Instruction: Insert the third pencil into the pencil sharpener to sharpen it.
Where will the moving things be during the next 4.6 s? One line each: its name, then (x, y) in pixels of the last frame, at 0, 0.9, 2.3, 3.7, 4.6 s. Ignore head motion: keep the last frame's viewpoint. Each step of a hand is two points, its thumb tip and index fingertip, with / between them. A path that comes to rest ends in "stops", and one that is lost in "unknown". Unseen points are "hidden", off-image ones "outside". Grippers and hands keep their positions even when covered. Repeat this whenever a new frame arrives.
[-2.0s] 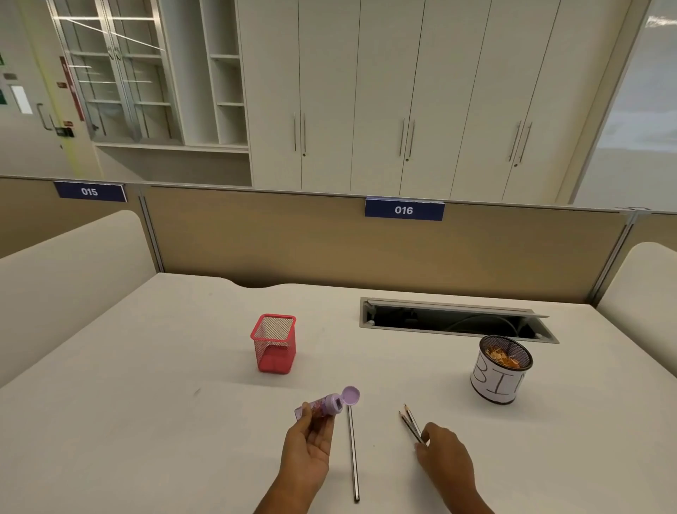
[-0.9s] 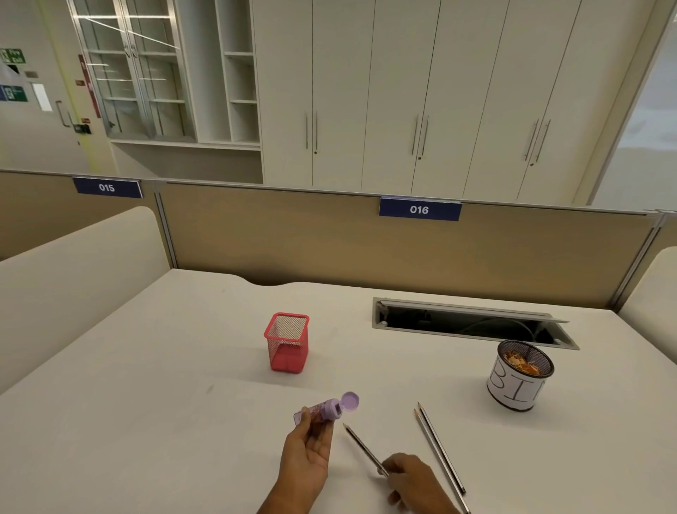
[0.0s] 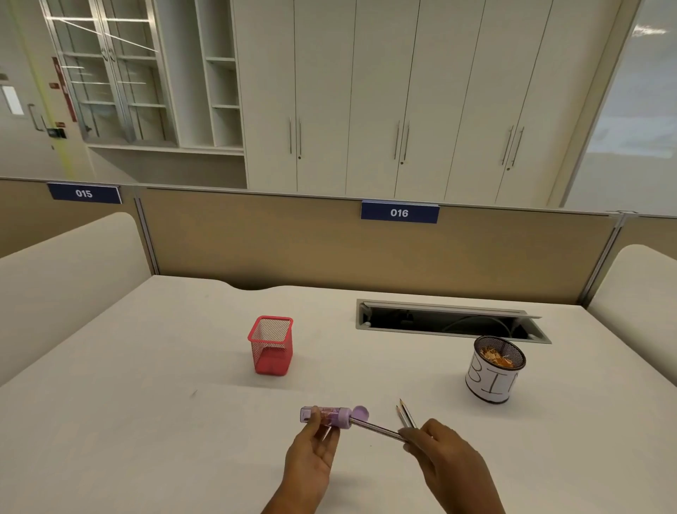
purple pencil sharpener body: (322, 415) (339, 403) (343, 387) (346, 393) (336, 390)
purple sharpener cap with flip lid: (344, 418) (363, 407) (364, 404) (367, 410) (360, 401)
silver and black striped pencil: (391, 433) (411, 421) (404, 443) (401, 439) (404, 427)
left hand: (320, 411)/(332, 410) (341, 402)/(350, 400) (341, 384)/(350, 381) (345, 391)/(354, 392) (336, 386)/(345, 385)
right hand: (405, 496)/(399, 464) (424, 411)/(428, 446) (407, 450)/(405, 466) (397, 450)/(404, 481) (413, 425)/(408, 457)

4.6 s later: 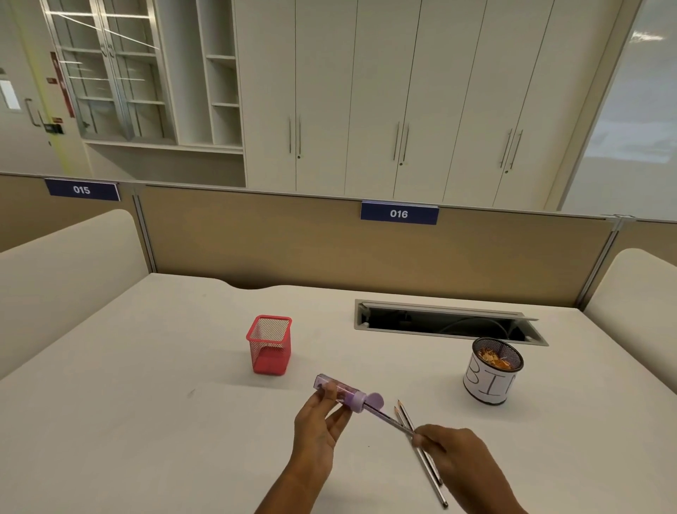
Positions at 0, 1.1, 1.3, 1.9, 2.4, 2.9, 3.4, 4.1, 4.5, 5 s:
purple pencil sharpener body: (335, 390) (339, 380) (340, 387) (344, 394) (347, 396) (349, 400) (306, 387) (303, 405) (312, 415) (314, 417)
purple sharpener cap with flip lid: (359, 402) (360, 396) (363, 399) (367, 409) (367, 415) (371, 417) (328, 391) (325, 402) (334, 412) (335, 414)
silver and black striped pencil: (403, 428) (404, 434) (405, 421) (404, 435) (396, 446) (392, 437) (423, 456) (420, 445) (406, 432) (399, 429)
left hand: (335, 386)/(344, 385) (337, 380)/(344, 377) (340, 387)/(348, 384) (345, 394)/(351, 390) (347, 395)/(354, 391) (348, 398)/(356, 394) (305, 387)/(314, 383) (303, 403)/(311, 402) (311, 412)/(319, 411) (313, 416)/(324, 415)
right hand: (412, 426)/(406, 458) (398, 449)/(404, 442) (421, 417)/(418, 446) (400, 457)/(409, 461) (389, 441)/(390, 456) (391, 438)/(389, 461) (408, 441)/(407, 461) (422, 449)/(407, 443) (406, 429)/(400, 430) (398, 427)/(398, 419)

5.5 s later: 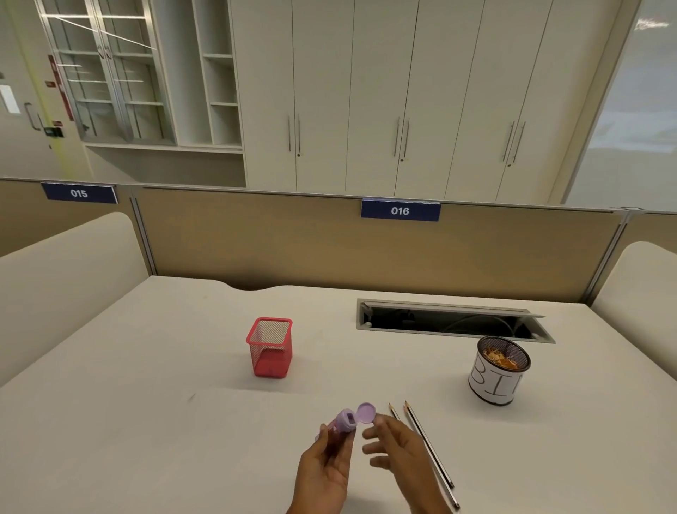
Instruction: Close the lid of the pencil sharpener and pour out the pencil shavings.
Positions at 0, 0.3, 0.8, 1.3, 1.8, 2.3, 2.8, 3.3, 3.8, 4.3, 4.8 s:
purple pencil sharpener body: (330, 429) (341, 437) (363, 432) (378, 436) (390, 451) (394, 447) (408, 431) (442, 393) (506, 373) (525, 353) (522, 350)
purple sharpener cap with flip lid: (346, 421) (346, 426) (368, 413) (378, 413) (389, 414) (391, 427) (414, 406) (437, 385) (486, 344) (488, 330) (492, 340)
left hand: (329, 425)/(343, 426) (365, 427)/(373, 432) (359, 430)/(378, 430) (375, 436)/(387, 438) (363, 399)/(372, 399) (393, 413)/(388, 409) (404, 400)/(400, 397) (438, 364)/(433, 362) (481, 335)/(493, 344) (487, 326)/(489, 331) (488, 332)/(482, 331)
right hand: (372, 419)/(362, 421) (362, 432)/(354, 419) (361, 427)/(364, 387) (368, 422)/(363, 399) (380, 426)/(374, 414) (377, 434)/(378, 429) (389, 422)/(385, 406) (436, 404)/(439, 384) (493, 369)/(498, 352) (524, 353)/(519, 344) (521, 348)/(521, 339)

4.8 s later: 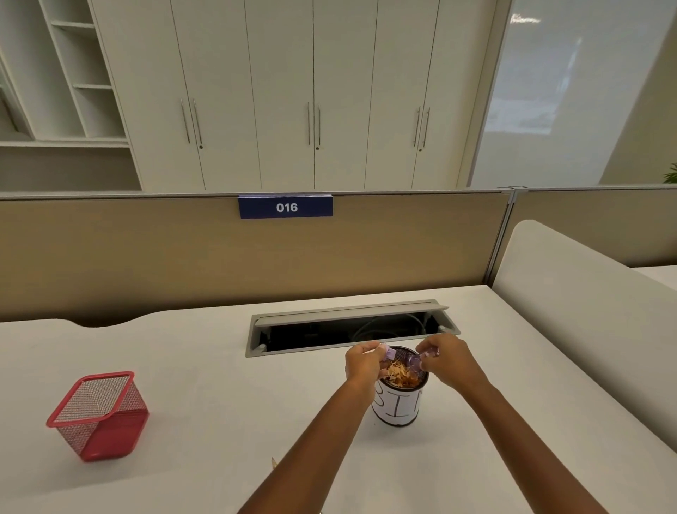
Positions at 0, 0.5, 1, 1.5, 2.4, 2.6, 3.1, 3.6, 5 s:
purple pencil sharpener body: (420, 360) (427, 356) (426, 362) (427, 365) (406, 367) (388, 377) (337, 408) (293, 464) outside
purple sharpener cap with flip lid: (389, 353) (389, 354) (378, 358) (361, 345) (362, 351) (353, 365) (307, 401) (266, 449) (236, 475)
left hand: (383, 345)/(379, 343) (383, 347)/(380, 346) (379, 353)/(377, 341) (358, 345)/(373, 343) (353, 343)/(365, 346) (342, 355)/(348, 354) (297, 394)/(307, 384) (263, 449)/(270, 426) (229, 466)/(251, 460)
right hand: (418, 359)/(418, 347) (425, 358)/(425, 341) (441, 367)/(436, 353) (444, 371)/(439, 357) (425, 375)/(416, 360) (404, 386)/(395, 368) (348, 418)/(341, 400) (308, 478)/(301, 451) outside

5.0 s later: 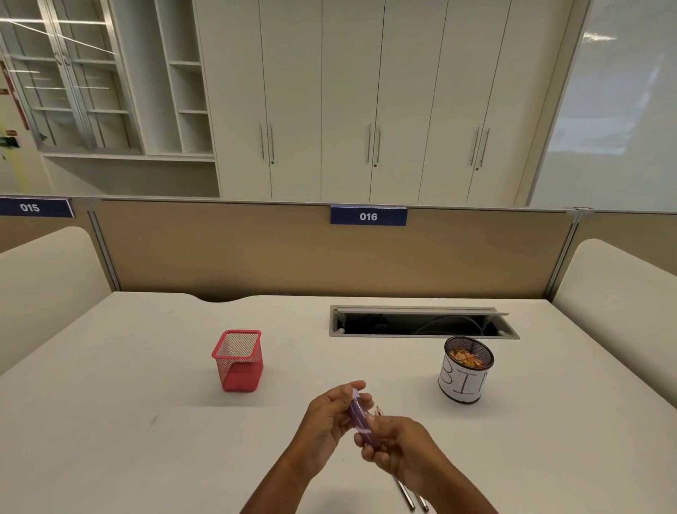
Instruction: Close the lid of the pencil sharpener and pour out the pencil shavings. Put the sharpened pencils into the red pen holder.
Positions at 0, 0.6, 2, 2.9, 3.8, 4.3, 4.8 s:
purple pencil sharpener body: (362, 422) (388, 468) (432, 441) stops
purple sharpener cap with flip lid: (355, 397) (382, 440) (419, 421) stops
silver and black striped pencil: (400, 488) (400, 488) (400, 488) (400, 488) (400, 488) (365, 444) (330, 402)
silver and black striped pencil: (418, 497) hidden (395, 449) (367, 402) (243, 349) (232, 364) (232, 364)
silver and black striped pencil: hidden hidden (396, 444) (370, 390) (246, 345) (236, 356) (236, 356)
left hand: (350, 391)/(366, 389) (362, 433)/(368, 433) (294, 436)/(285, 398) (291, 439)/(291, 401) (286, 430)/(285, 439) (279, 434)/(277, 423) (278, 439)/(263, 401)
right hand: (365, 424)/(353, 432) (381, 460)/(370, 424) (399, 441)/(399, 438) (366, 395)/(366, 395) (258, 344)/(260, 337) (343, 409)/(343, 408) (323, 379)/(325, 379)

